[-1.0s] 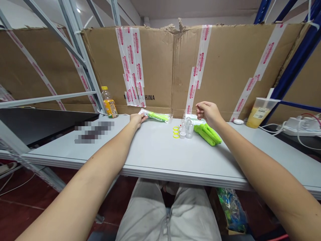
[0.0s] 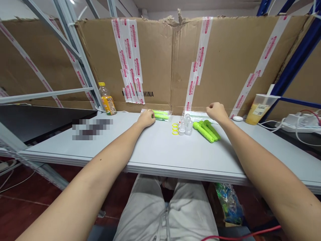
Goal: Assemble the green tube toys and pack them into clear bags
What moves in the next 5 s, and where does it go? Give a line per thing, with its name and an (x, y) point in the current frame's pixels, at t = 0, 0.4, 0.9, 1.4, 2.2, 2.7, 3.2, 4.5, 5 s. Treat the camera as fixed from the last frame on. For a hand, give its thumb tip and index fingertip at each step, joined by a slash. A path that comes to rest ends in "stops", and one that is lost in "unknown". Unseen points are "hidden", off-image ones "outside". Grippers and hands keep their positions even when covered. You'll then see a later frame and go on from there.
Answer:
green ribbed tube handle: (213, 130) (213, 130) (213, 130) (213, 130) (222, 124) (198, 109) (190, 118) (198, 114) (194, 114)
yellow plastic ring: (175, 133) (175, 133) (175, 133) (177, 133) (173, 115) (174, 108) (182, 110) (185, 108) hidden
left hand: (153, 120)/(154, 119) (153, 120)/(154, 118) (172, 121)/(174, 122) (177, 136)/(175, 135) (172, 117)/(170, 118) (172, 106)/(172, 109) (183, 110)/(179, 112) (180, 116)/(185, 111) (177, 113)/(180, 111)
right hand: (207, 110)/(207, 111) (209, 121)/(211, 122) (207, 125)/(208, 124) (206, 127)/(209, 125) (213, 119)/(214, 119) (191, 109)/(187, 102) (181, 120)/(179, 113) (185, 100)/(193, 103) (186, 114)/(188, 106)

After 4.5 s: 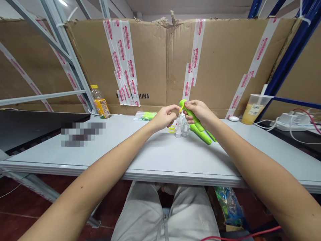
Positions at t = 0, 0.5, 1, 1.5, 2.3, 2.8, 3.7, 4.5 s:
green ribbed tube handle: (193, 117) (191, 119) (189, 116) (185, 110) (185, 112) (190, 107) (192, 110) (187, 116)
small white translucent insert: (178, 131) (178, 131) (178, 131) (178, 131) (178, 131) (178, 131) (177, 123) (176, 113)
left hand: (176, 118)/(181, 113) (173, 116)/(176, 113) (175, 113)/(180, 118) (178, 107)/(176, 103) (181, 111)/(179, 107) (177, 117)/(176, 110) (174, 120)/(171, 118) (178, 112)/(174, 110)
right hand: (180, 101)/(189, 104) (182, 116)/(184, 108) (182, 119)/(186, 110) (180, 114)/(182, 107) (180, 115)/(183, 113) (185, 110)/(185, 105) (185, 111)/(186, 107) (182, 118)/(183, 115)

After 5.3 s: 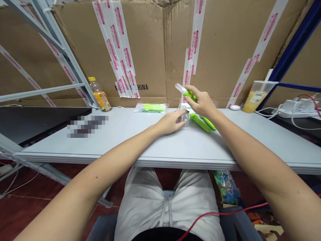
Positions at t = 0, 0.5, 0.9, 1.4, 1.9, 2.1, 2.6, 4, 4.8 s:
green ribbed tube handle: (193, 96) (198, 98) (194, 105) (192, 107) (191, 109) (191, 107) (191, 108) (185, 112) (181, 113)
small white translucent insert: (180, 88) (185, 89) (180, 100) (177, 104) (178, 107) hidden hidden hidden hidden
clear plastic cap: (185, 119) (175, 108) (164, 96) (171, 103) (172, 105) (176, 104) (177, 105) (174, 110) (173, 112)
left hand: (186, 123)/(189, 114) (180, 110)/(176, 107) (162, 89)/(158, 95) (172, 96)/(167, 100) (178, 104)/(174, 103) (181, 109)/(178, 101) (178, 101)/(172, 106) (181, 114)/(177, 110) (176, 110)/(173, 116)
right hand: (187, 98)/(184, 88) (190, 100)/(188, 92) (186, 107)/(183, 101) (184, 110)/(180, 104) (180, 114)/(180, 106) (181, 109)/(180, 105) (181, 112)/(182, 107) (179, 118)/(176, 110) (182, 114)/(179, 109)

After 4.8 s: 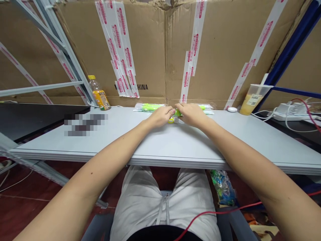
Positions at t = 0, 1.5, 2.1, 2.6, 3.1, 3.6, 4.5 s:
green ribbed tube handle: (180, 114) (183, 109) (182, 112) (182, 111) (183, 111) (180, 110) (174, 95)
clear plastic cap: (172, 112) hidden hidden hidden hidden hidden (158, 103)
left hand: (175, 110)/(172, 117) (177, 112)/(176, 108) (174, 115)/(174, 111) (176, 115)/(176, 109) (177, 113)/(177, 109) (173, 115)/(174, 110) (164, 106)/(163, 100)
right hand: (180, 115)/(178, 110) (180, 113)/(183, 115) (181, 116)/(183, 117) (181, 114)/(178, 109) (179, 116)/(182, 117) (181, 115)/(180, 111) (211, 111)/(205, 108)

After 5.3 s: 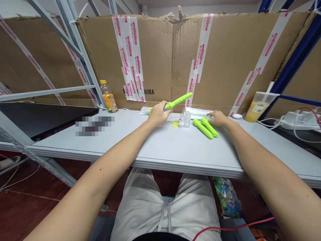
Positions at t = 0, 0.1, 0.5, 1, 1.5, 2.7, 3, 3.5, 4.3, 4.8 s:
green ribbed tube handle: (179, 100) (179, 101) (179, 100) (178, 100) (174, 93) (173, 82) (181, 82) (184, 101) (182, 108) (185, 109)
clear plastic cap: (164, 108) (164, 109) (164, 108) (163, 108) (162, 107) (164, 103) (169, 104) (166, 108) (166, 106) (170, 106)
clear bag with green print: (199, 112) (199, 112) (199, 113) (201, 109) (195, 103) (185, 112) (190, 115) (197, 110) stops
left hand: (171, 111)/(169, 106) (171, 111)/(169, 106) (171, 111)/(169, 106) (170, 111)/(168, 106) (171, 106)/(167, 105) (170, 98)/(167, 101) (175, 101)/(173, 103) (175, 111)/(173, 106) (168, 110)/(172, 102) (170, 111)/(175, 105)
right hand: (208, 121)/(206, 116) (207, 121)/(207, 116) (210, 116)/(207, 117) (211, 111)/(209, 112) (208, 104)/(205, 105) (193, 114)/(192, 106) (188, 121)/(185, 106) (196, 117)/(196, 108) (196, 116)/(194, 108) (195, 116)/(192, 108)

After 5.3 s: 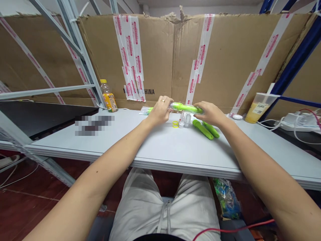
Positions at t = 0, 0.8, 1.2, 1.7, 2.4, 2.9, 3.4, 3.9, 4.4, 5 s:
green ribbed tube handle: (188, 108) (187, 110) (189, 110) (191, 112) (192, 112) (195, 112) (194, 114) (193, 130) (188, 142) (184, 140)
clear plastic cap: (171, 105) (171, 106) (173, 107) (175, 110) (178, 108) (182, 109) (183, 110) (181, 109) (182, 117) (184, 116)
clear bag with green print: (198, 110) (195, 112) (195, 111) (194, 112) (193, 112) (193, 112) (190, 113) (192, 129) (187, 137) (184, 135)
left hand: (169, 110)/(174, 104) (174, 111)/(172, 103) (176, 111)/(176, 105) (181, 115)/(179, 108) (177, 104)/(173, 106) (182, 108)/(177, 108) (180, 108)/(182, 108) (180, 104)/(177, 104) (182, 111)/(180, 109) (183, 109)/(178, 110)
right hand: (196, 115)/(193, 108) (192, 116)/(190, 110) (193, 115)/(190, 109) (192, 116)/(189, 110) (191, 116)/(189, 110) (189, 116)/(188, 109) (186, 115)/(185, 109) (176, 115)/(182, 110) (182, 108)/(186, 112) (187, 112)/(189, 112)

